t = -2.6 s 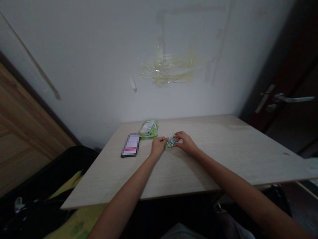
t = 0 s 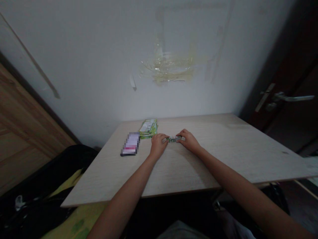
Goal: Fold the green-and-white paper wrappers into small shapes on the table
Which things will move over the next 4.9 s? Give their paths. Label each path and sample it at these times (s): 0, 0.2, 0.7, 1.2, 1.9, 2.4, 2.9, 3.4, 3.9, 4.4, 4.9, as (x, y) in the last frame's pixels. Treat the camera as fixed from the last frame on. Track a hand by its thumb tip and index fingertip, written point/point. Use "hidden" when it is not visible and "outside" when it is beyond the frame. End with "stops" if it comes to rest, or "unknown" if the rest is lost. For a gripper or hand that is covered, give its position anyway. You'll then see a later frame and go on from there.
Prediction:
folded green-and-white paper wrapper: (173, 139) (174, 140) (173, 140) (173, 140) (173, 140) (173, 140) (173, 140) (174, 140) (180, 136) (183, 135) (188, 132)
right hand: (178, 141)/(176, 137) (178, 141)/(176, 138) (177, 142)/(175, 137) (177, 142)/(176, 139) (178, 142)/(176, 139) (178, 142)/(177, 139) (178, 142)/(177, 139) (176, 142)/(174, 138) (182, 137)/(180, 135) (181, 137)/(180, 135) (189, 133)/(188, 132)

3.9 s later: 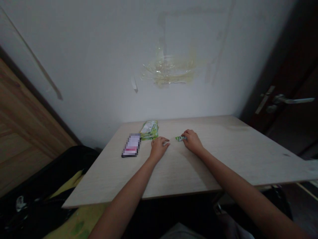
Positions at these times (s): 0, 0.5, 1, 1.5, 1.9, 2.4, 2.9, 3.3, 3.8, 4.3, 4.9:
folded green-and-white paper wrapper: (181, 138) (184, 137) (189, 134) (194, 134) stops
green-and-white paper wrapper: (149, 127) (149, 127) (149, 127) (149, 127) (150, 128) (152, 130) (153, 132) (154, 132) (159, 134) (168, 138) (171, 142)
left hand: (169, 144)/(170, 142) (169, 144)/(169, 142) (168, 145)/(169, 144) (164, 142)/(165, 140) (162, 140)/(157, 134) (161, 139)/(158, 136) (158, 139)/(158, 136) (160, 139)/(158, 134) (164, 139)/(164, 140) (175, 144)/(175, 145) (173, 151)/(173, 144)
right hand: (183, 139)/(181, 137) (182, 138)/(181, 137) (189, 135)/(188, 134) (180, 141)/(177, 138) (178, 142)/(177, 141) (178, 142)/(177, 142) (179, 142)/(178, 140) (182, 140)/(181, 138) (181, 140)/(179, 139) (182, 140)/(176, 139) (179, 143)/(176, 141)

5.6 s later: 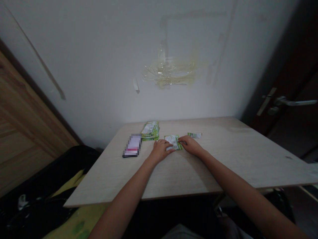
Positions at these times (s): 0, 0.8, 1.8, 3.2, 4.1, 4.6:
left hand: (174, 150)/(173, 147) (172, 145)/(171, 143) (167, 143)/(167, 135) (174, 148)/(175, 147) (170, 146)/(170, 143) (170, 147)/(170, 143)
right hand: (182, 143)/(177, 143) (179, 146)/(177, 145) (180, 141)/(179, 135) (181, 141)/(178, 141) (179, 143)/(176, 141) (178, 144)/(174, 141)

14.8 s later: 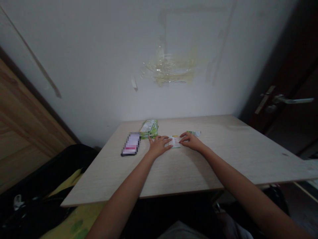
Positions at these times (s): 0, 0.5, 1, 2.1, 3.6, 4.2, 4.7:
right hand: (181, 142)/(180, 143) (180, 139)/(178, 140) (179, 137)/(176, 136) (179, 140)/(178, 139) (181, 144)/(179, 142) (180, 140)/(178, 140) (179, 138)/(177, 137)

